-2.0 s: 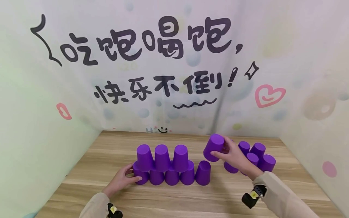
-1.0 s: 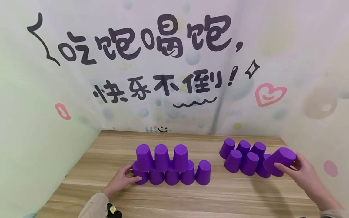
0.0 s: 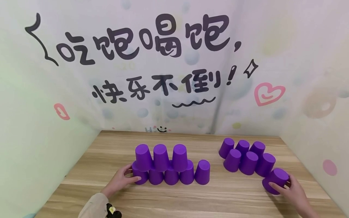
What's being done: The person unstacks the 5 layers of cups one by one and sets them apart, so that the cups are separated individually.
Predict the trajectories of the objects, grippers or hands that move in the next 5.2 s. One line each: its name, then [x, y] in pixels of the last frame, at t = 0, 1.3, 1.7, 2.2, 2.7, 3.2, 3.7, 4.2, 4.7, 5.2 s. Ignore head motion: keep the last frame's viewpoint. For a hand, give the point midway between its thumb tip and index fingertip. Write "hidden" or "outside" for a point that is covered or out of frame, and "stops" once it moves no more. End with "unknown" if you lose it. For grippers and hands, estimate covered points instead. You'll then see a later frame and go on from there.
purple cup: [179, 157] [179, 157] [179, 157] [179, 157] [182, 154] [224, 149] [251, 172] [253, 181] [254, 180] [255, 179]
right hand: [274, 177] [263, 128] [207, 127] [177, 151] [181, 150] [223, 146] [250, 168] [253, 177] [255, 173] [256, 171]

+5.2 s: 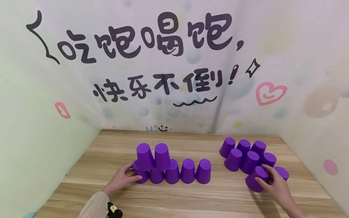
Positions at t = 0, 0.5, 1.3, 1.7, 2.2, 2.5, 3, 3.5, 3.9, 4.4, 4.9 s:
purple cup: [162, 156] [162, 156] [162, 156] [162, 156] [162, 157] [166, 151] [214, 143] [241, 163] [239, 172] stops
right hand: [258, 171] [259, 169] [218, 133] [173, 144] [158, 149] [164, 143] [213, 136] [240, 156] [238, 165] [238, 167] [240, 167]

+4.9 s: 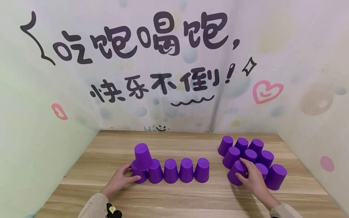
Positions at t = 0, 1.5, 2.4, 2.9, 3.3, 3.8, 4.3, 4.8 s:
purple cup: [143, 156] [142, 156] [142, 156] [179, 130] [208, 136] [210, 146] stops
right hand: [238, 166] [137, 150] [139, 148] [176, 123] [206, 128] [209, 137] stops

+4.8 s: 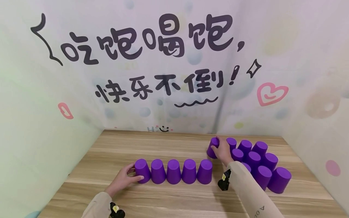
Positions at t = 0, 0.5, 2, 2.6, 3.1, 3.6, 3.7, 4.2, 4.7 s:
purple cup: [204, 172] [204, 172] [204, 172] [210, 164] [219, 159] stops
right hand: [214, 140] [215, 140] [202, 164] [209, 157] [219, 150] [219, 152] [219, 152] [219, 143] [191, 155]

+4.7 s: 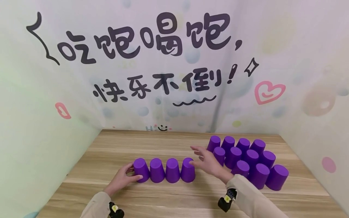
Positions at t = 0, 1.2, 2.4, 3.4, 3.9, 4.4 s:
purple cup: [188, 170] [211, 165] [222, 171] [222, 168] stops
right hand: [190, 154] [208, 159] [220, 164] [197, 147] [169, 163] [170, 163]

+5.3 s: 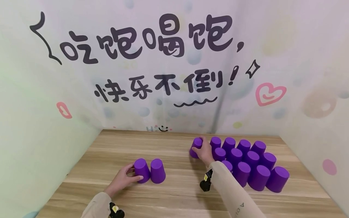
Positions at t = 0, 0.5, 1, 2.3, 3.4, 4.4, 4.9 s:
purple cup: [158, 171] [158, 171] [158, 171] [158, 171] [177, 161] [202, 160] [201, 160]
right hand: [196, 142] [198, 142] [199, 141] [156, 156] [172, 155] [200, 153] [200, 151]

